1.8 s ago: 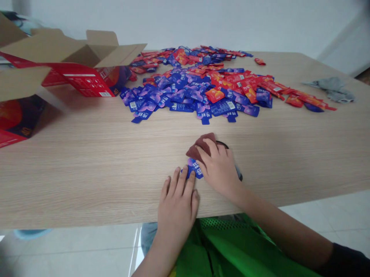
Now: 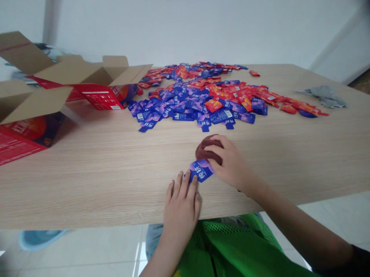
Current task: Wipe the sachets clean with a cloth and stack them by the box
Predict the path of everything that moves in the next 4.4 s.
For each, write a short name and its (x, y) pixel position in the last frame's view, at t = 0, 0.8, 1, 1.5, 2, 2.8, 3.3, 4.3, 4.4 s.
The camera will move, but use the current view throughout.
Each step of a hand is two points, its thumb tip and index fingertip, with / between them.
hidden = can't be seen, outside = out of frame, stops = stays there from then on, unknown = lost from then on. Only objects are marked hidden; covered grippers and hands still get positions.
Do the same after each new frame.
maroon cloth: (209, 150) (216, 152) (222, 152) (194, 160) (214, 150) (207, 160) (228, 155) (226, 159) (228, 159)
right hand: (212, 158)/(204, 152) (217, 160)/(211, 153) (223, 156)/(217, 152) (193, 169)/(188, 164) (214, 158)/(211, 151) (208, 168)/(202, 165) (227, 160)/(222, 157) (227, 166)/(221, 162) (230, 164)/(223, 161)

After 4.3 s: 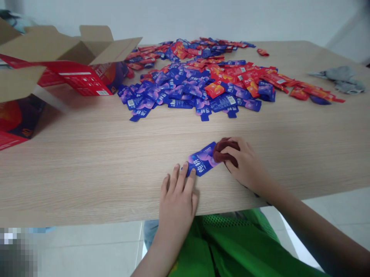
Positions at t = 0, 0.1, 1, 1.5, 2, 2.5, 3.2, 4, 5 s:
blue-purple sachet: (203, 159) (204, 159) (204, 161) (196, 159) (198, 157) (197, 159) (193, 158) (202, 164) (201, 149)
maroon cloth: (227, 152) (229, 151) (224, 148) (220, 171) (223, 142) (218, 141) (237, 143) (220, 142) (230, 150)
left hand: (190, 189)/(194, 170) (190, 189)/(195, 171) (195, 187)/(196, 170) (205, 164)/(187, 152) (204, 178)/(200, 158) (201, 178)/(200, 159) (183, 154)/(189, 154) (202, 172)/(201, 164) (198, 177)/(197, 161)
right hand: (228, 159)/(221, 155) (230, 157)/(223, 154) (224, 152)/(217, 148) (221, 175)/(212, 166) (219, 146)/(212, 135) (221, 148)/(210, 145) (232, 138)/(223, 130) (218, 144)/(209, 139) (224, 149)/(218, 141)

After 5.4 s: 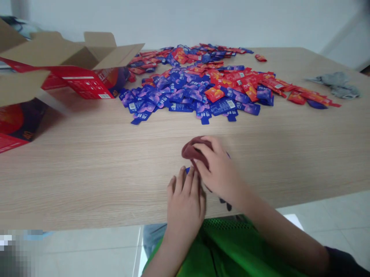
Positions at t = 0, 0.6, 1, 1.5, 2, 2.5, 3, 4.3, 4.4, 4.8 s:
blue-purple sachet: (190, 168) (204, 166) (207, 165) (202, 169) (207, 165) (207, 163) (207, 164) (209, 164) (201, 167) (201, 167)
maroon cloth: (197, 152) (212, 144) (225, 150) (205, 150) (227, 153) (196, 152) (221, 147) (223, 143) (199, 145) (201, 147)
right hand: (199, 157)/(193, 147) (211, 150)/(209, 140) (223, 148)/(220, 136) (207, 160)/(200, 153) (226, 152)/(220, 144) (195, 162)/(189, 154) (222, 152)/(217, 144) (222, 149)/(218, 141) (204, 155)/(198, 147) (202, 157)/(199, 150)

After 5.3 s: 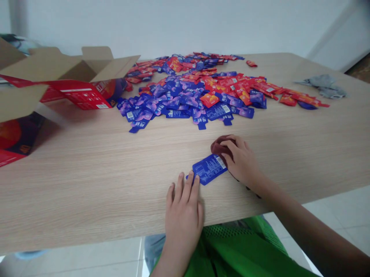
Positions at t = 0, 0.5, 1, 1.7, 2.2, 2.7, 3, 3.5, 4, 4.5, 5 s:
blue-purple sachet: (209, 168) (207, 167) (205, 171) (199, 157) (199, 147) (195, 142) (195, 143) (206, 141) stops
maroon cloth: (223, 148) (195, 157) (213, 150) (192, 146) (203, 132) (195, 126) (195, 129) (222, 131) (197, 135) (221, 132) (198, 133)
left hand: (196, 198)/(200, 177) (196, 197)/(199, 178) (196, 198)/(199, 177) (196, 179)/(194, 162) (200, 169)/(194, 152) (200, 162)/(193, 143) (199, 163)/(193, 143) (200, 165)/(199, 147) (201, 166)/(198, 151) stops
right hand: (225, 151)/(220, 145) (196, 168)/(191, 160) (214, 158)/(212, 151) (194, 153)/(190, 146) (205, 139)/(202, 133) (196, 131)/(193, 126) (195, 134)/(192, 129) (219, 127)/(215, 122) (198, 141)/(195, 135) (221, 137)/(218, 130) (197, 141)/(195, 134)

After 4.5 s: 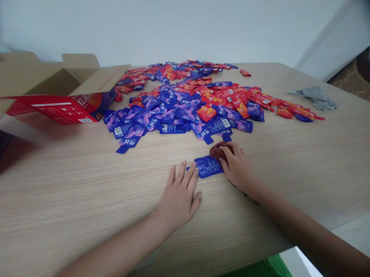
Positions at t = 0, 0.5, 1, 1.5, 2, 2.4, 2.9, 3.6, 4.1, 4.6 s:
blue-purple sachet: (208, 166) (207, 166) (208, 166) (206, 165) (207, 166) (203, 167) (205, 167) (200, 170) (207, 166) (203, 171)
maroon cloth: (221, 152) (196, 154) (221, 150) (196, 155) (221, 150) (206, 150) (212, 152) (200, 155) (221, 151) (203, 157)
right hand: (222, 157)/(219, 149) (196, 163)/(193, 155) (221, 157)/(220, 149) (196, 163)/(193, 155) (220, 156)/(219, 149) (206, 157)/(204, 149) (213, 158)/(211, 150) (201, 162)/(198, 154) (221, 157)/(219, 148) (207, 162)/(199, 160)

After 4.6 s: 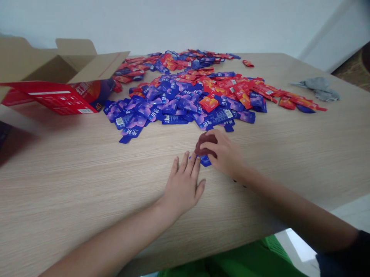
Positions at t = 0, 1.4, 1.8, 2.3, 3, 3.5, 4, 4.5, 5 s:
blue-purple sachet: (206, 159) (210, 170) (211, 169) (211, 169) (211, 176) (209, 171) stops
maroon cloth: (206, 145) (234, 167) (213, 148) (224, 164) (209, 158) (218, 168) (226, 181) (213, 156) (230, 184)
left hand: (205, 181)/(200, 159) (199, 170)/(201, 153) (206, 169)/(202, 150) (214, 180)/(203, 151) (217, 187)/(203, 150) (217, 190)/(204, 151) (217, 197)/(203, 151) stops
right hand: (210, 150)/(202, 148) (235, 174)/(225, 173) (215, 153)/(207, 150) (229, 176)/(220, 175) (206, 163)/(202, 155) (222, 182)/(210, 181) (233, 194)/(220, 193) (215, 161)/(206, 161) (240, 196)/(227, 199)

